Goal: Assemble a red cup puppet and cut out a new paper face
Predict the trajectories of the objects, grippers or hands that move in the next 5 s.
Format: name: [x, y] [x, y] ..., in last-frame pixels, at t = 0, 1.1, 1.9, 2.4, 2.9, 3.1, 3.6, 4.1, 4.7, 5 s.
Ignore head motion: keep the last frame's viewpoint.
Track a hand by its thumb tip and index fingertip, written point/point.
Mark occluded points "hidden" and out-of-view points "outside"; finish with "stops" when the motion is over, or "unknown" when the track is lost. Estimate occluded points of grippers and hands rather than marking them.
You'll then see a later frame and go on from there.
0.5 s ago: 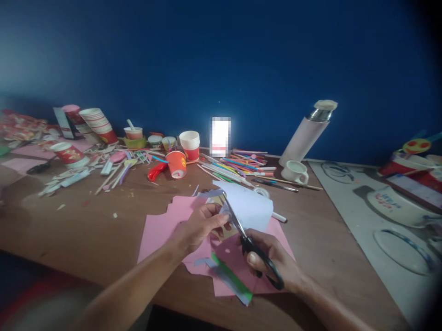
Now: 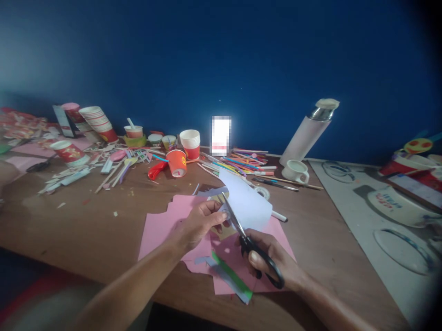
black-handled scissors: [246, 240] [247, 242] [246, 241] [247, 242] [249, 238] [249, 237] [246, 242] [247, 247] [264, 243] [256, 247]
white paper sheet: [247, 203] [246, 205] [245, 205] [245, 204] [247, 205] [249, 205] [246, 207] [241, 207] [230, 210] [233, 209]
left hand: [228, 215]/[228, 218] [226, 217]/[225, 219] [226, 218]/[224, 219] [225, 218]/[222, 219] [228, 214]/[228, 218] [229, 214]/[227, 219] [226, 216]/[227, 217] [219, 205]/[218, 211] [213, 204]/[212, 208] [215, 206]/[213, 211]
right hand: [249, 258]/[243, 253] [248, 263]/[247, 256] [248, 261]/[249, 256] [248, 262]/[247, 255] [249, 257]/[243, 248] [248, 251]/[240, 245] [249, 260]/[241, 253] [255, 269]/[247, 266] [290, 272]/[262, 264] [275, 272]/[250, 263]

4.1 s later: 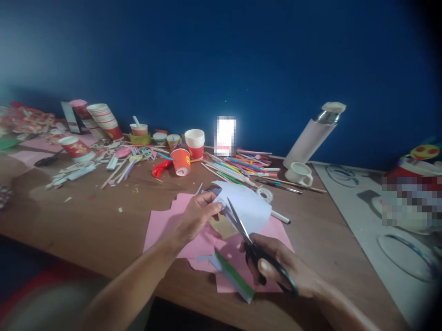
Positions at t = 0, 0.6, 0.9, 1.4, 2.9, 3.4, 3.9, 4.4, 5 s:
black-handled scissors: [251, 246] [269, 242] [260, 246] [255, 246] [254, 247] [254, 246] [254, 240] [251, 242] [250, 243]
white paper sheet: [245, 207] [235, 209] [237, 208] [243, 202] [242, 206] [243, 206] [247, 203] stops
left hand: [224, 204]/[223, 210] [218, 203]/[216, 207] [221, 205]/[218, 210] [225, 212]/[220, 217] [229, 225]/[229, 225] [229, 224]/[229, 224] [230, 212]/[230, 217] [227, 216]/[229, 215] [229, 219]/[231, 219]
right hand: [259, 267]/[250, 264] [295, 272]/[266, 263] [280, 270]/[254, 262] [266, 269]/[250, 260] [256, 270]/[252, 261] [255, 268]/[249, 257] [252, 261]/[240, 244] [255, 263]/[240, 247] [253, 261]/[241, 250]

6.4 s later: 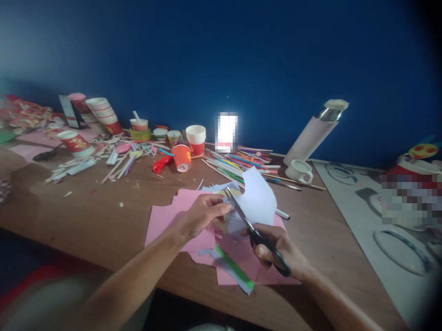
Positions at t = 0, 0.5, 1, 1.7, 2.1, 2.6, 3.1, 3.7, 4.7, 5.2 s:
left hand: [233, 207]/[231, 212] [228, 207]/[228, 211] [229, 210]/[228, 213] [231, 210]/[229, 213] [232, 211]/[229, 214] [233, 212]/[230, 215] [231, 212]/[229, 215] [231, 204]/[230, 213] [226, 204]/[225, 213] [225, 204]/[219, 213]

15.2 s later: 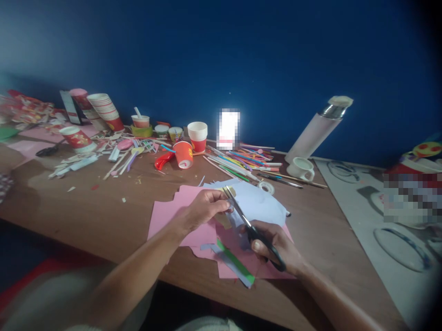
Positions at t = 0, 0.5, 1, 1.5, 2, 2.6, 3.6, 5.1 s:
black-handled scissors: [250, 227] [250, 227] [251, 227] [250, 227] [251, 228] [250, 227] [257, 219] [259, 218]
white paper sheet: [259, 204] [259, 204] [259, 203] [258, 204] [258, 204] [258, 204] [253, 210] [253, 224]
left hand: [230, 205]/[231, 210] [228, 200]/[226, 206] [231, 203]/[228, 209] [229, 204]/[226, 210] [229, 202]/[225, 207] [230, 204]/[228, 209] [230, 202]/[228, 207] [244, 225]/[239, 231]
right hand: [250, 243]/[242, 239] [251, 242]/[242, 237] [252, 244]/[241, 236] [250, 244]/[241, 237] [250, 242]/[241, 237] [252, 245]/[240, 237] [258, 229]/[248, 226] [250, 235]/[252, 217]

